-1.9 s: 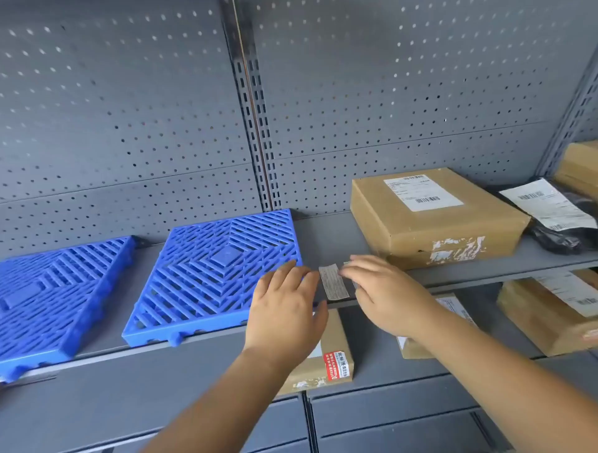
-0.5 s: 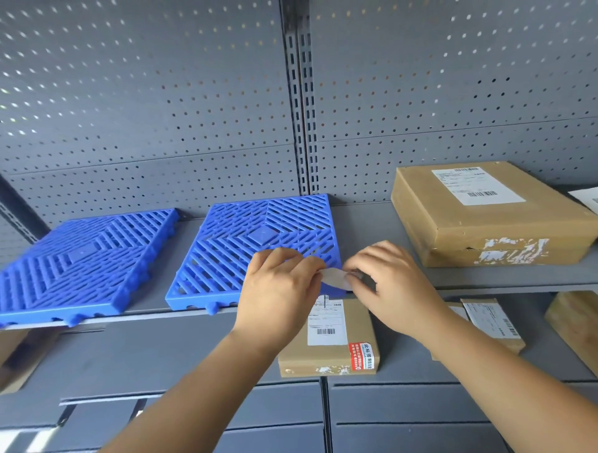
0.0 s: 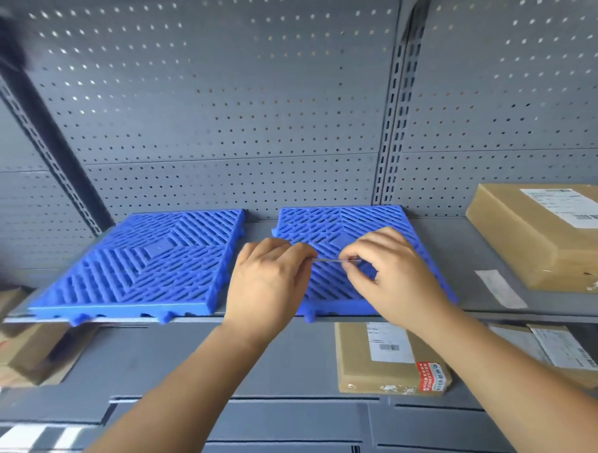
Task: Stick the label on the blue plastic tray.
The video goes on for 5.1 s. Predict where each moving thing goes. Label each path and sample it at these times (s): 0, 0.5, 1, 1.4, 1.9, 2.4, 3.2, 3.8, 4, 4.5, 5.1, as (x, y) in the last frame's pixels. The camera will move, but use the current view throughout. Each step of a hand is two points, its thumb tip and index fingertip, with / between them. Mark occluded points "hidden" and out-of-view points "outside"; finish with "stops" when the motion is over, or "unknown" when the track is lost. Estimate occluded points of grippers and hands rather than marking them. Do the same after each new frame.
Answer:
white paper label: (331, 261) (190, 267) (119, 284) (124, 293) stops
left hand: (304, 258)/(306, 258) (150, 268)/(158, 263) (75, 290)/(86, 287) (81, 304)/(91, 301) (82, 304)/(91, 303) (94, 300)/(102, 287) (289, 281)/(285, 259) (475, 322)/(467, 295) (499, 323)/(492, 298) (504, 326)/(503, 307) (513, 314)/(512, 319)
right hand: (348, 263)/(346, 265) (198, 270)/(196, 271) (134, 286)/(129, 288) (135, 306)/(133, 307) (138, 306)/(133, 308) (144, 290)/(148, 283) (340, 272)/(343, 260) (538, 308)/(519, 293) (555, 320)/(528, 299) (541, 333)/(522, 310) (535, 323)/(521, 301)

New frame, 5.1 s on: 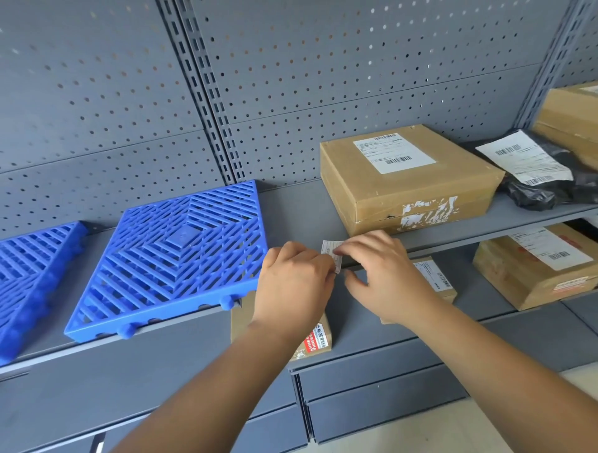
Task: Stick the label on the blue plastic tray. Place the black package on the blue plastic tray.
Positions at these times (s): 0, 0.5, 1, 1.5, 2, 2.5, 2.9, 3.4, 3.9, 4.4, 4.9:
white paper label: (332, 254) (289, 252) (188, 259) (177, 287) (172, 292) stops
crinkled black package with white label: (531, 167) (531, 167) (531, 167) (531, 167) (531, 167) (531, 167) (531, 167) (531, 167) (531, 167) (524, 169) (489, 177)
left hand: (325, 272)/(325, 277) (269, 259)/(268, 257) (147, 268)/(156, 264) (146, 302)/(149, 302) (144, 308)/(142, 305) (127, 305)/(130, 299) (177, 306)/(177, 291) (438, 297)/(421, 263) outside (596, 174)/(578, 155) (548, 163)/(507, 152)
right hand: (351, 274)/(338, 256) (301, 252)/(298, 250) (206, 258)/(203, 258) (192, 290)/(195, 293) (195, 298)/(188, 296) (198, 294)/(201, 275) (253, 301)/(254, 284) (514, 289)/(517, 258) outside outside (572, 150)/(556, 144)

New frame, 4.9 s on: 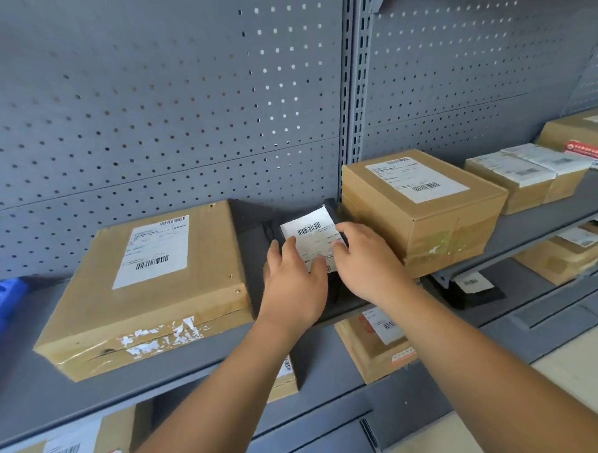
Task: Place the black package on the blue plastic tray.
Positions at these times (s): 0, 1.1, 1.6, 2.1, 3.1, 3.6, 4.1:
crinkled black package with white label: (314, 248) (311, 247) (213, 272) outside outside outside outside
left hand: (315, 257)/(291, 238) (310, 254)/(294, 231) (162, 317)/(145, 273) outside outside outside outside
right hand: (339, 240)/(334, 229) (360, 242)/(349, 215) (242, 287)/(228, 243) outside outside outside outside

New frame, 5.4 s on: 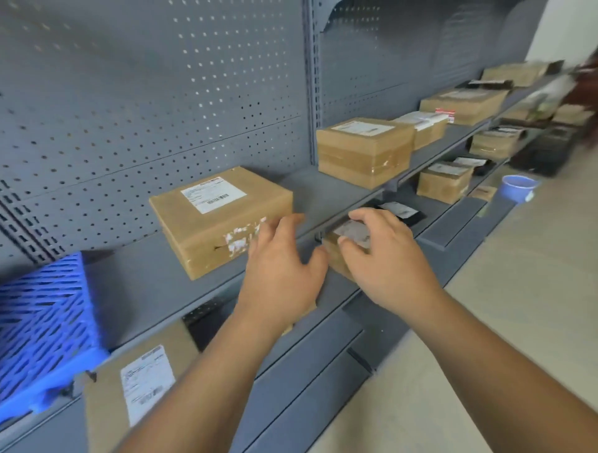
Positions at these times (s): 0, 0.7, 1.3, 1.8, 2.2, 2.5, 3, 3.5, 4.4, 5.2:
small flat black package with white label: (399, 212) (399, 212) (399, 212) (399, 212) (399, 212) (399, 212) (399, 212) (399, 212) (402, 213) (426, 201)
left hand: (320, 245)/(304, 213) (464, 208)/(455, 187) (527, 199)/(522, 185) (559, 186)/(551, 174) (519, 174)/(511, 165) (491, 174)/(484, 168) (450, 183)/(438, 180) (427, 202)/(416, 202) (405, 216)/(402, 213) (428, 204)/(420, 202)
right hand: (345, 235)/(349, 212) (489, 213)/(499, 203) (543, 208)/(552, 205) (579, 189)/(582, 186) (537, 171)/(538, 170) (503, 170)/(502, 169) (456, 178)/(459, 174) (438, 195)/(433, 197) (416, 210)/(407, 207) (440, 194)/(432, 189)

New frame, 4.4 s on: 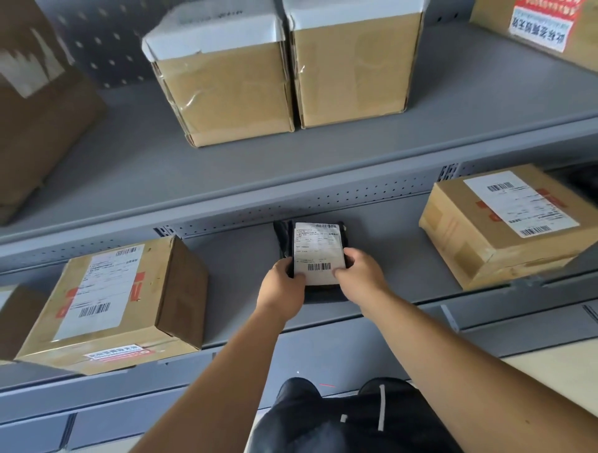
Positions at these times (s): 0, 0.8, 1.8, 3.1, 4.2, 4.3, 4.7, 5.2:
small flat black package with white label: (317, 259) (308, 283) outside hidden hidden hidden outside outside
left hand: (296, 274)/(307, 262) (277, 301)/(276, 282) unknown
right hand: (338, 271)/(334, 252) (345, 286)/(335, 262) outside unknown

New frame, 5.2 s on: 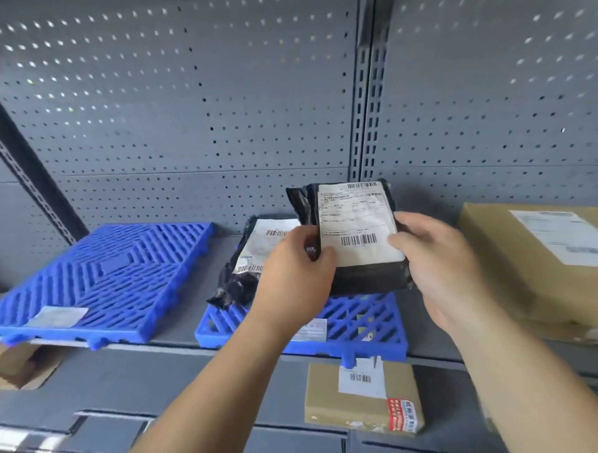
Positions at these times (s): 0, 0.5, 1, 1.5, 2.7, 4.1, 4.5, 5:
small flat black package with white label: (353, 235) (356, 258) (353, 260) (355, 258) (355, 258) hidden hidden hidden
left hand: (327, 246)/(336, 238) (335, 263)/(334, 255) (341, 264)/(334, 247) (371, 274)/(359, 241) outside unknown
right hand: (391, 241)/(382, 217) (383, 263)/(374, 243) (380, 263)/(382, 232) (400, 275)/(401, 244) outside unknown

